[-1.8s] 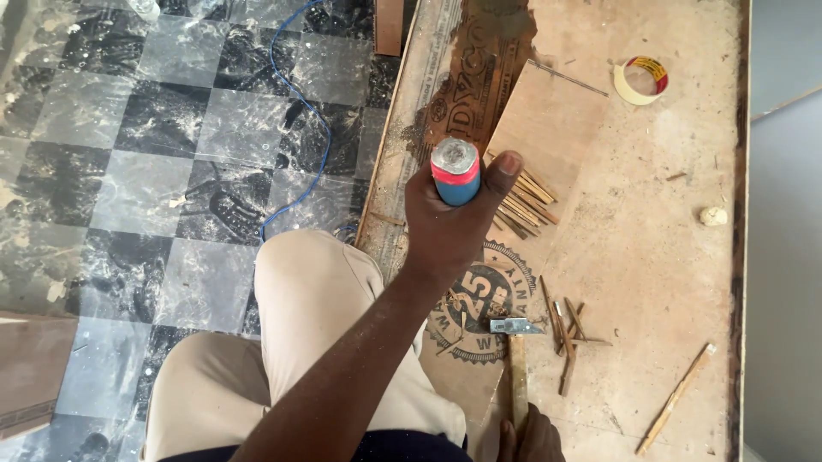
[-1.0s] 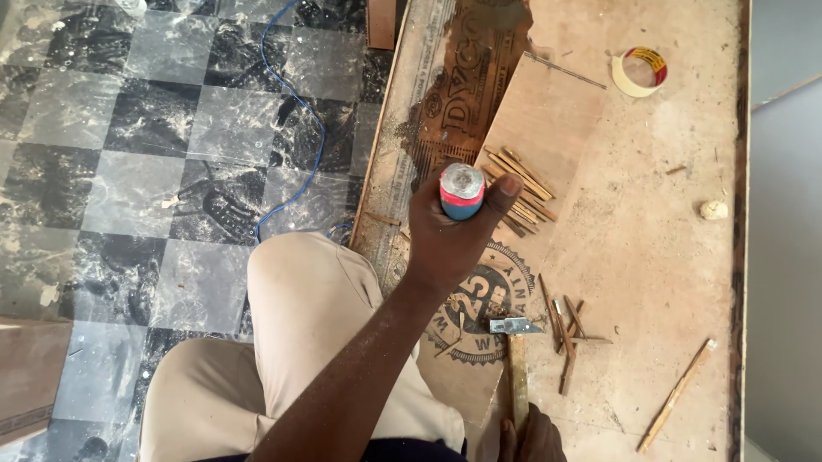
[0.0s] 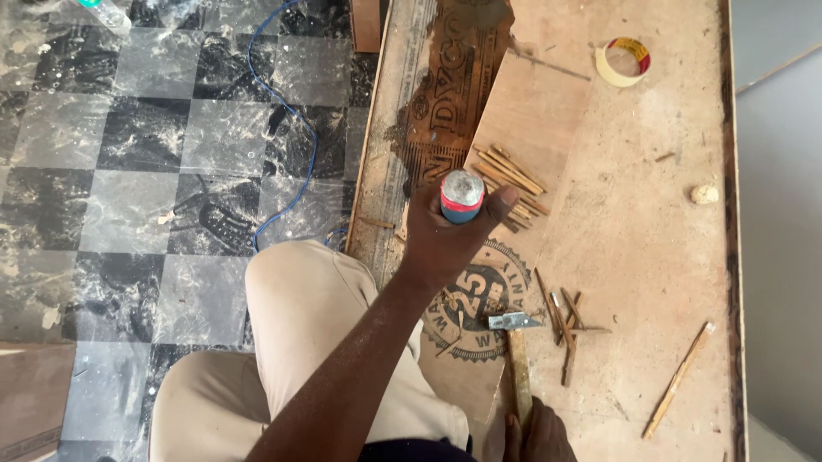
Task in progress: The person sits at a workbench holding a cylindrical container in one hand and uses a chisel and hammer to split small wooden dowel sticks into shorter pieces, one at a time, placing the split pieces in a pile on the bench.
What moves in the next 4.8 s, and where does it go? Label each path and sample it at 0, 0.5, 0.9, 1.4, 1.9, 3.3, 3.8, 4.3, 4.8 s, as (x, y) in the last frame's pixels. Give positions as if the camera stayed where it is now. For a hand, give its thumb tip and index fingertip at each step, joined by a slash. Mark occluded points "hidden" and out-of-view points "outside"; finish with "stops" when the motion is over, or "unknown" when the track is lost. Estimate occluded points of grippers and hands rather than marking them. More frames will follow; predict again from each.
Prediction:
chisel with blue and red handle: (460, 208) (433, 183) (450, 199) (456, 207) (470, 212) (490, 231) (486, 228) (456, 218) (412, 213)
hammer with wooden handle: (520, 371) (519, 372) (518, 372) (517, 371) (519, 372) (588, 293) (600, 315) (518, 390) (515, 400)
left hand: (511, 194)/(485, 216) (483, 170)/(462, 201) (496, 190)/(479, 217) (500, 195)/(488, 209) (514, 203)/(506, 215) (525, 231)/(522, 208) (522, 231)/(516, 220) (498, 222)/(491, 222) (458, 203)/(442, 211)
right hand: (510, 416)/(532, 397) (510, 420)/(533, 401) (508, 419)/(530, 400) (508, 417)/(532, 399) (511, 417)/(533, 400) (600, 380)/(638, 298) (586, 388)/(629, 332) (508, 445)/(516, 421) (497, 260)/(499, 255)

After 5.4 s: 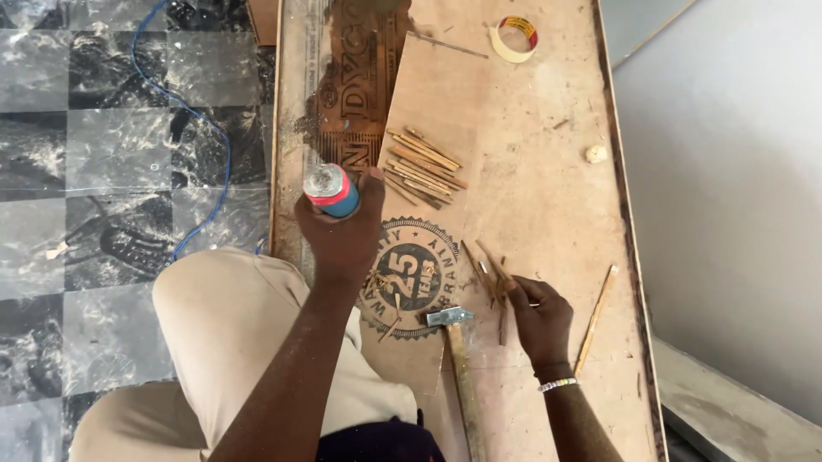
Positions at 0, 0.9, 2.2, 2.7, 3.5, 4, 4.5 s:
chisel with blue and red handle: (337, 199) (328, 216) (384, 186) (389, 188) (395, 190) (427, 186) (413, 201)
hammer with wooden handle: (462, 372) (462, 372) (462, 372) (462, 372) (466, 360) (561, 283) (515, 245)
short wooden dowel stick: (506, 277) (400, 186) (421, 220) (421, 223) hidden hidden hidden
left hand: (372, 171)/(363, 195) (367, 186)/(355, 206) (426, 173)/(416, 188) (429, 179)/(421, 187) (431, 180)/(426, 183) (458, 187)/(449, 171) (443, 191)/(437, 194)
right hand: (510, 284)/(513, 279) (414, 197)/(417, 195) (437, 243)/(427, 241) (435, 244)/(427, 243) (460, 395)/(482, 376) (558, 336)/(567, 302) (541, 315)/(547, 232)

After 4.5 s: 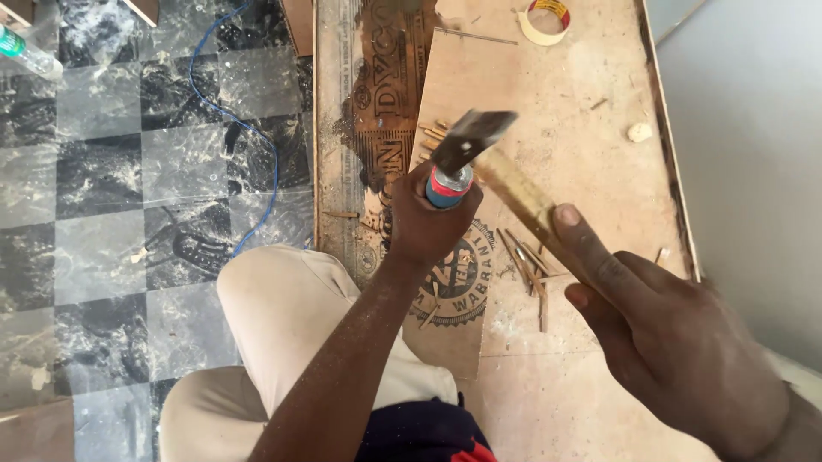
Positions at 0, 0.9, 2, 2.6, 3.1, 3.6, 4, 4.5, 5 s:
chisel with blue and red handle: (446, 191) (447, 189) (406, 180) (383, 176) (344, 205) (401, 152) (418, 165) (427, 174) (427, 173)
hammer with wooden handle: (539, 216) (560, 238) (556, 262) (482, 344) stops
left hand: (475, 180)/(470, 184) (479, 182)/(473, 186) (450, 174)/(438, 176) (425, 177)/(412, 184) (391, 203)/(377, 208) (440, 155)/(425, 159) (454, 168)/(445, 173) (458, 175)/(443, 181) (461, 174)/(445, 182)
right hand: (574, 294)/(577, 210) (567, 316)/(595, 243) (550, 307)/(577, 244) (492, 281)/(492, 277) (454, 239)/(461, 242) stops

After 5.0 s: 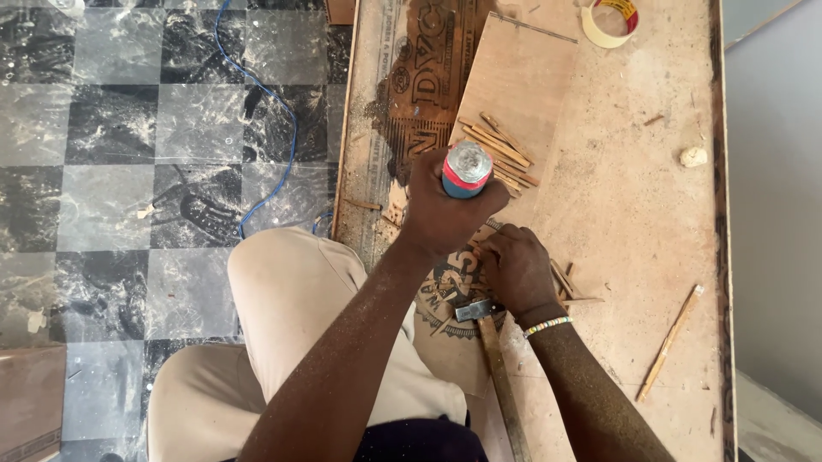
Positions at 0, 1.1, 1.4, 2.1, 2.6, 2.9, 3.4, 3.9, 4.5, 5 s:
chisel with blue and red handle: (464, 180) (466, 188) (476, 190) (471, 187) (461, 180) (459, 199) (448, 207) (444, 202) (455, 209) (478, 215)
hammer with wooden handle: (495, 363) (495, 363) (510, 355) (686, 243) (746, 243) (617, 271) (598, 342) (611, 316) (546, 278) (675, 297)
left hand: (501, 185)/(483, 192) (501, 190)/(489, 194) (509, 194)/(493, 202) (505, 187)/(490, 196) (496, 188)/(483, 195) (494, 202)/(487, 203) (496, 221)/(488, 191) (482, 202)/(464, 207) (484, 214)/(484, 207) (508, 223)/(488, 225)
right hand: (482, 250)/(485, 251) (502, 386)/(533, 359) (509, 408)/(516, 406) (675, 359)/(717, 279) (672, 359)/(716, 291) (628, 375)/(656, 278) (619, 401)/(646, 332) (640, 385)/(678, 322) (571, 370)/(584, 292) (621, 376)/(662, 321)

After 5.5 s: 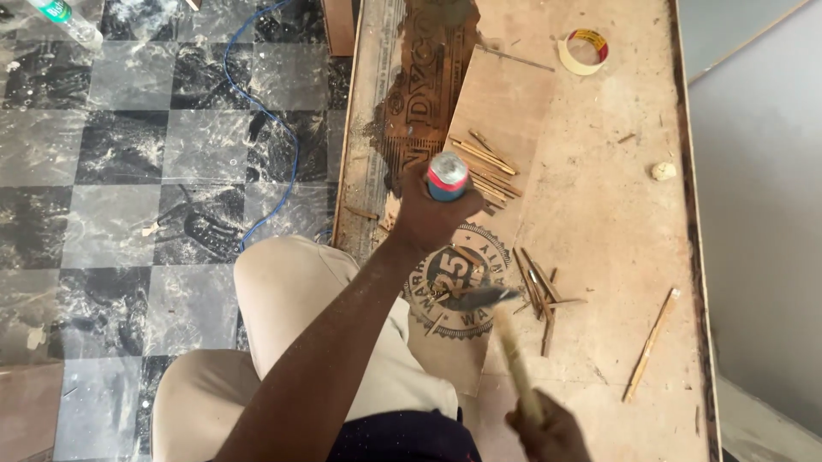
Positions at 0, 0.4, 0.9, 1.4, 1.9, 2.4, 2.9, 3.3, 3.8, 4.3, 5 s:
chisel with blue and red handle: (446, 185) (451, 198) (445, 196) (415, 193) (407, 194) (391, 190) (404, 193) (403, 192) (450, 186) stops
hammer with wooden handle: (512, 354) (491, 367) stops
short wooden dowel stick: hidden (470, 258) (481, 243) (473, 249) (464, 245) (470, 253) (473, 243) stops
left hand: (478, 196)/(466, 197) (484, 210)/(477, 209) (474, 210)/(455, 192) (456, 198)/(441, 207) (450, 196)/(435, 206) (437, 189)/(423, 199) (451, 193)/(432, 203) (451, 192)/(435, 202) (487, 190)/(473, 198) (488, 192)/(475, 202) (484, 188)/(474, 195)
right hand: (510, 414)/(518, 417) (503, 342)/(512, 321) (486, 253)/(486, 269) (480, 263)/(483, 252) (475, 259)/(482, 258) (478, 260)/(481, 257) (483, 254)/(478, 246) (476, 251)/(480, 240) stops

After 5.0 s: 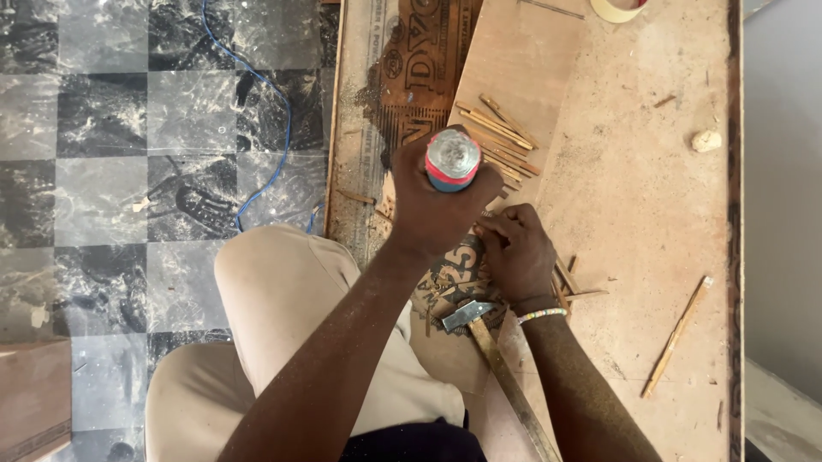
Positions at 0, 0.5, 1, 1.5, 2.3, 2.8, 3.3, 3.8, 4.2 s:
chisel with blue and red handle: (451, 171) (448, 175) (463, 178) (482, 172) (437, 170) (443, 183) (449, 172) (451, 166) (474, 171)
left hand: (489, 167)/(476, 176) (488, 170)/(471, 185) (498, 173)/(482, 182) (516, 175)/(508, 164) (477, 166)/(460, 185) (483, 176)/(475, 192) (488, 166)/(483, 180) (490, 161)/(476, 179) (512, 167)/(503, 164)

